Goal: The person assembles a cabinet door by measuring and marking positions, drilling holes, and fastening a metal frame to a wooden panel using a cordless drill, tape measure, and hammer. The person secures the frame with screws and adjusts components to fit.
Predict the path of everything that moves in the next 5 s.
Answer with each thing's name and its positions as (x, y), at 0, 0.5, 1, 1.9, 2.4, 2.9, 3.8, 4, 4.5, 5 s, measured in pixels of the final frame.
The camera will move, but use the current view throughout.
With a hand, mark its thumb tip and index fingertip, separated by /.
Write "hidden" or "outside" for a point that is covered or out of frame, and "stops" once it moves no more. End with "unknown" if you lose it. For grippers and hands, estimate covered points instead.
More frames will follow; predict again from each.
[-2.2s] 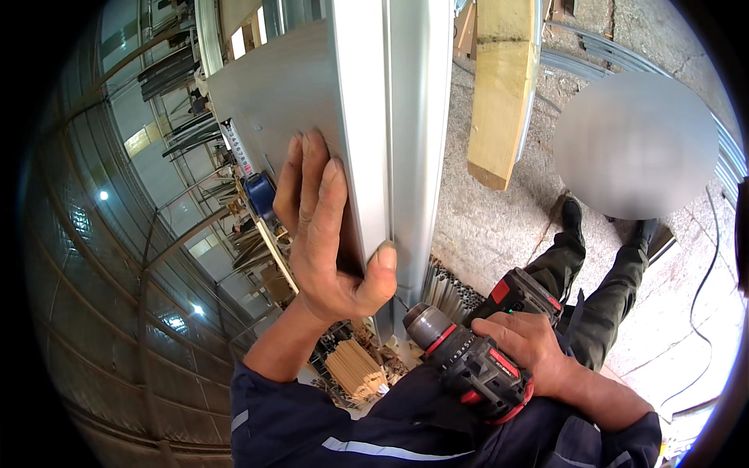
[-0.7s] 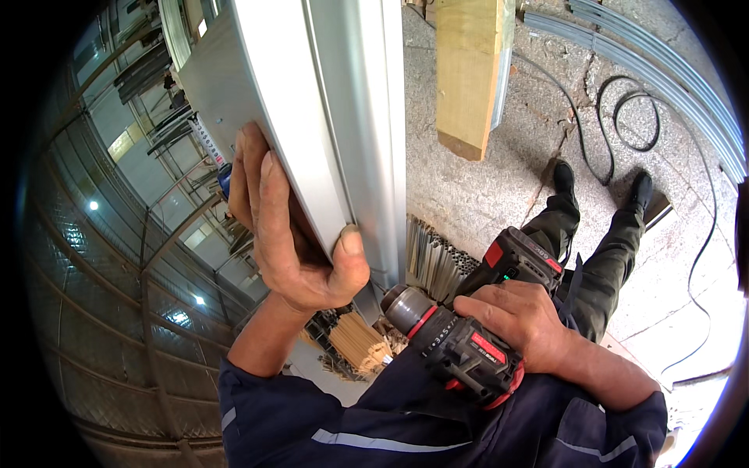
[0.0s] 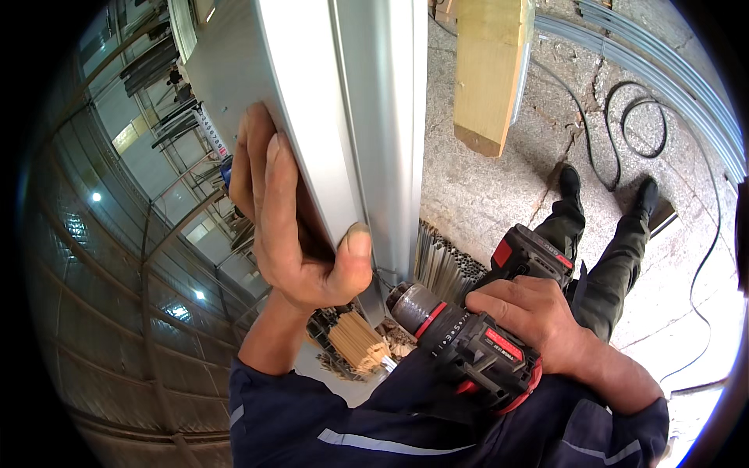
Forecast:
black and red cordless drill: (477, 339) (489, 333) (536, 300) (562, 291) (547, 315) (501, 335) (497, 335) (493, 334) (488, 340) (484, 342)
left hand: (361, 232)/(271, 126) (367, 224)/(282, 125) (368, 180)/(286, 118) (404, 187)/(328, 118) (383, 203)/(283, 141) (360, 189)/(288, 115) (364, 204)/(284, 130) (357, 197)/(285, 128) (357, 206)/(284, 132) (356, 208)/(281, 131)
right hand: (483, 338)/(466, 298) (486, 330)/(476, 292) (512, 296)/(506, 265) (530, 312)/(536, 270) (520, 304)/(516, 281) (489, 327)/(484, 293) (488, 331)/(482, 291) (488, 332)/(479, 290) (484, 332)/(475, 294) (484, 335)/(471, 295)

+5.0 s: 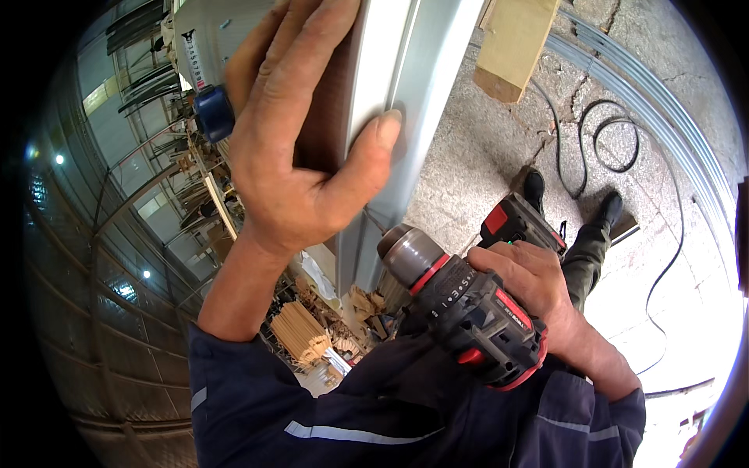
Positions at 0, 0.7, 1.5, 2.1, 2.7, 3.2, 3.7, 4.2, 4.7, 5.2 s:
black and red cordless drill: (477, 309) (478, 311) (475, 312) (473, 312) (471, 313) (471, 314) (469, 315) (468, 315) (464, 320) (463, 320)

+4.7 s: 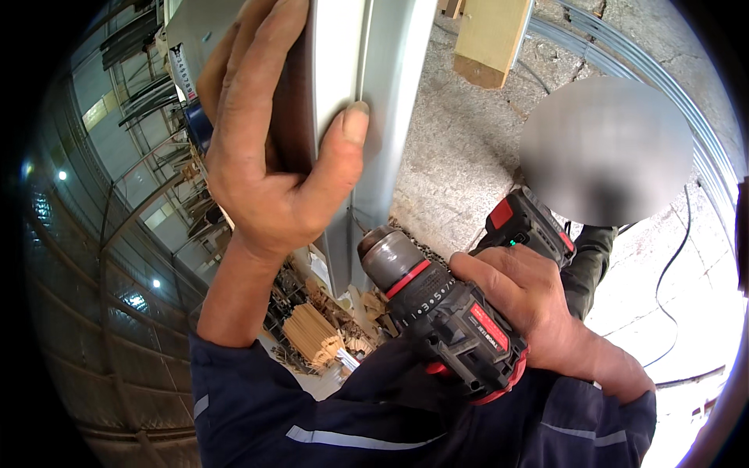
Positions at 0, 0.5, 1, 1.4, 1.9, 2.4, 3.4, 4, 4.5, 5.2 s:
left hand: (345, 115)/outside (342, 116)/(283, 3) (340, 114)/outside (344, 120)/(281, 4) (344, 121)/(279, 3) (344, 114)/(283, 1) (342, 119)/outside (341, 117)/outside (339, 118)/outside (337, 115)/outside
right hand: (463, 307)/(451, 259) (460, 309)/(451, 258) (458, 306)/(453, 253) (444, 333)/(443, 263) (441, 336)/(443, 262) (443, 329)/(444, 256) (447, 319)/(445, 258) (451, 308)/(447, 259) (456, 306)/(450, 256) (457, 301)/(447, 256)

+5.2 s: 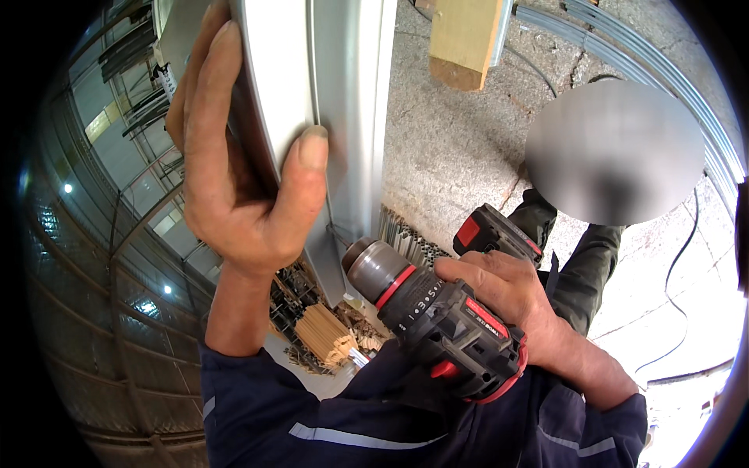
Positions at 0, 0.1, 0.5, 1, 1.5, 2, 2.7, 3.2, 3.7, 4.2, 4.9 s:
black and red cordless drill: (452, 319) (452, 319) (454, 316) (450, 319) (452, 318) (455, 320) (452, 321) (453, 319) (453, 321) (452, 321) (541, 347)
right hand: (449, 311)/(436, 266) (450, 309)/(436, 265) (451, 307)/(436, 261) (456, 310)/(437, 262) (460, 305)/(437, 259) (465, 302)/(438, 260) (461, 301)/(438, 257) (463, 302)/(438, 259) (460, 304)/(435, 259) (460, 305)/(432, 258) (532, 339)/(531, 299)

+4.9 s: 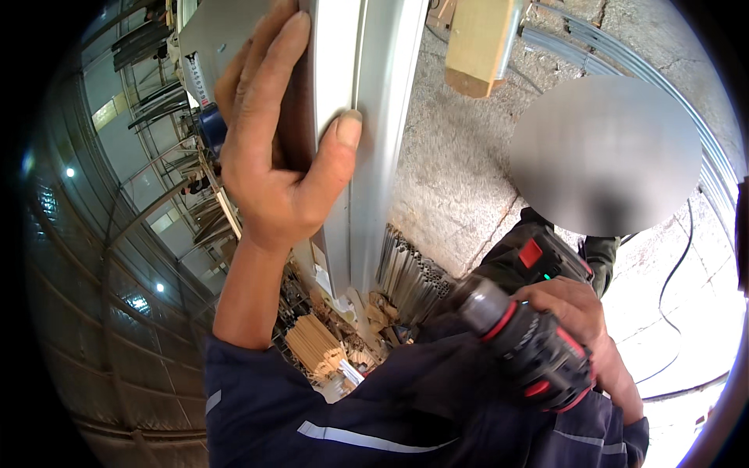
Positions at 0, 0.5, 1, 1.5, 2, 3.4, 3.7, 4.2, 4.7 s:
black and red cordless drill: (536, 342) (656, 293) hidden (112, 74) (138, 63) (145, 56) stops
blue and black cordless drill: hidden hidden hidden hidden hidden hidden (679, 336) (650, 325) (659, 343)
left hand: (346, 122)/(295, 19) (357, 119)/(325, 27) (408, 119)/(351, 12) (446, 121)/(407, 21) (403, 136)/(369, 22) (389, 115)/(348, 18) (395, 107)/(341, 15) (380, 107)/(316, 13) (243, 59)/(237, 62)
right hand: (527, 334)/(526, 295) (624, 314)/(635, 288) unknown

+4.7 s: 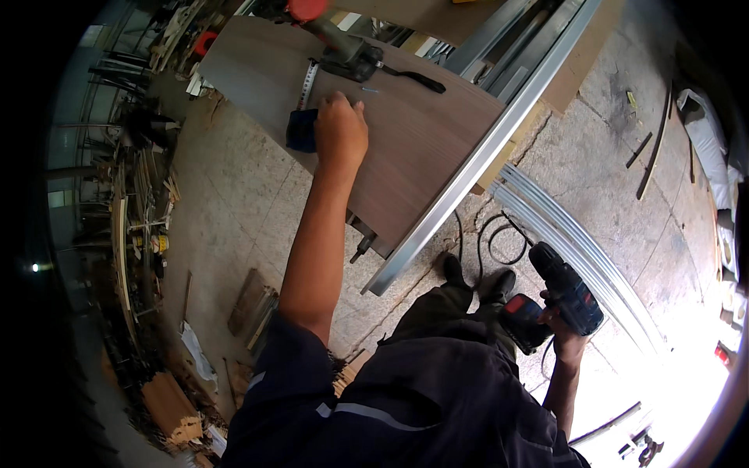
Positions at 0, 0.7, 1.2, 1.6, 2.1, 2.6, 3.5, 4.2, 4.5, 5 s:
blue and black cordless drill: (559, 302) (551, 324) (541, 332) (540, 325) (519, 324) (489, 311) (487, 313) (489, 316) (487, 316) (485, 326)
small silver screw: hidden hidden (477, 279) (467, 275) (447, 247) (417, 227) (420, 225) (409, 227) (403, 232) (391, 242)
left hand: (358, 103)/(345, 99) (440, 243)/(438, 231) (471, 273)/(477, 270) (469, 273)/(473, 272) (446, 251)/(458, 256) (412, 236)/(432, 230) (407, 230)/(427, 227) (410, 245)/(410, 238) (392, 236)/(411, 202) (394, 242)/(409, 204)
right hand: (551, 314)/(554, 288) (542, 345)/(547, 327) (536, 354)/(541, 333) (539, 346)/(544, 319) (520, 333)/(516, 309) (494, 321)/(493, 293) (491, 324)/(492, 293) (490, 321)/(487, 293) (493, 323)/(486, 297) (493, 334)/(483, 303)

